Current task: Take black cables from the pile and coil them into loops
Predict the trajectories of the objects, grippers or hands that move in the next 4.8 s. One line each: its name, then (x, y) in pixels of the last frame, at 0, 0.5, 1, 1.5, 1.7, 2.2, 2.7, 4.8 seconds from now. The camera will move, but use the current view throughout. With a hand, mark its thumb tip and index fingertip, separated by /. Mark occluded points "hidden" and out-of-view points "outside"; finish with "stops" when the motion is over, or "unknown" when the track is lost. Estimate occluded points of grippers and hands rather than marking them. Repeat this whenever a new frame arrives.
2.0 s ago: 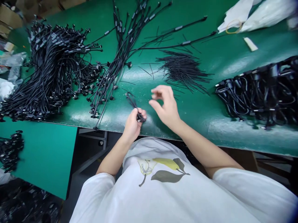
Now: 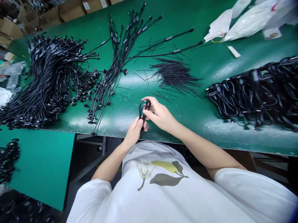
black cable with plugs: (144, 111) (145, 117) (145, 123) (144, 134) (146, 136) (148, 131) (142, 115) (135, 108)
left hand: (143, 119)/(147, 123) (145, 122)/(150, 120) (144, 124)/(147, 132) (145, 130)/(149, 137) (150, 133)/(150, 138) (150, 130)/(149, 138) (140, 116)/(142, 123) (134, 105)/(138, 109)
right hand: (145, 111)/(142, 102) (152, 107)/(141, 103) (151, 115)/(142, 117) (151, 129)/(154, 129) (151, 130)/(154, 130) (151, 132)/(152, 133) (172, 99)/(172, 100) unknown

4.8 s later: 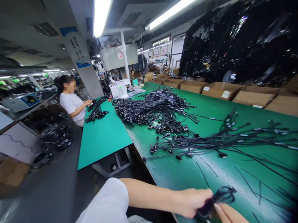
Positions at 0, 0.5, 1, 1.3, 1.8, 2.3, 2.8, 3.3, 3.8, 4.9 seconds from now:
black cable with plugs: (215, 200) (201, 210) (237, 214) (240, 221) outside hidden hidden hidden hidden hidden
black cable with plugs: hidden hidden hidden hidden hidden hidden hidden (195, 152) (194, 154) (219, 221)
left hand: (217, 196)/(218, 205) (205, 181)/outside outside/(236, 219) outside outside outside (183, 169)/(185, 165) (162, 160)/(161, 161) (158, 174)/(158, 168) (194, 198)/(200, 195)

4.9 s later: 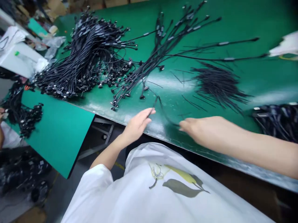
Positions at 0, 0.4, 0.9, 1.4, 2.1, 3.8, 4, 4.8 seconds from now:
black cable with plugs: (169, 119) (160, 107) (166, 119) (174, 114) (185, 133) (165, 139) (165, 135) (162, 121)
left hand: (152, 121)/(155, 114) (134, 105)/(138, 110) (166, 120)/(172, 114) (171, 118)/(169, 131) (175, 137)/(168, 149) (165, 143)/(162, 144) (164, 139)/(163, 141) (161, 123)/(158, 130)
right hand: (184, 125)/(185, 128) (198, 108)/(194, 109) (180, 138)/(186, 143) (176, 111)/(175, 118) (211, 105)/(183, 114) unknown

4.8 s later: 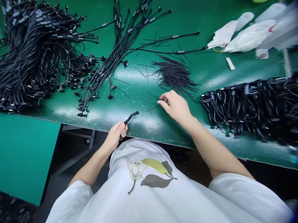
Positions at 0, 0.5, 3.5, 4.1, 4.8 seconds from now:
black cable with plugs: (129, 121) (135, 116) (129, 106) (127, 124) (138, 117)
thin black twist tie: (161, 101) (128, 117) hidden hidden hidden
left hand: (127, 124)/(127, 131) (134, 117)/(139, 116) (132, 112)/(133, 106) (129, 109)/(142, 121) (137, 117)/(135, 112)
right hand: (157, 105)/(157, 104) (138, 122)/(138, 124) (130, 109)/(134, 113) (134, 119)/(134, 123) (138, 115)/(143, 119)

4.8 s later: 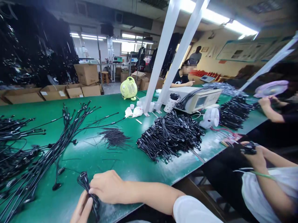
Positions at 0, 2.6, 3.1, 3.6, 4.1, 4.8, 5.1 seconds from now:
black cable with plugs: hidden (47, 158) (38, 166) (36, 149) (40, 192) (65, 191) (69, 189)
left hand: (90, 193)/(90, 187) (17, 202)/(12, 197) (9, 202)/(19, 200) outside outside (59, 201)/(70, 198) (59, 188)/(70, 195)

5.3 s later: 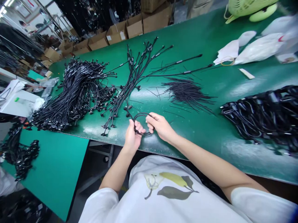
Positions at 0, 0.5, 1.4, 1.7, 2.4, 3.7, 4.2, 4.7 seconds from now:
black cable with plugs: (141, 123) (147, 131) (156, 139) (163, 124) hidden hidden (178, 162) (173, 151)
left hand: (132, 117)/(138, 127) (141, 131)/(147, 138) (156, 134)/(157, 141) (156, 135)/(158, 136) (179, 173)/(168, 171) unknown
right hand: (145, 116)/(147, 121) (149, 116)/(152, 127) (150, 108)/(152, 113) (155, 138)/(155, 133) (179, 171)/(178, 169) unknown

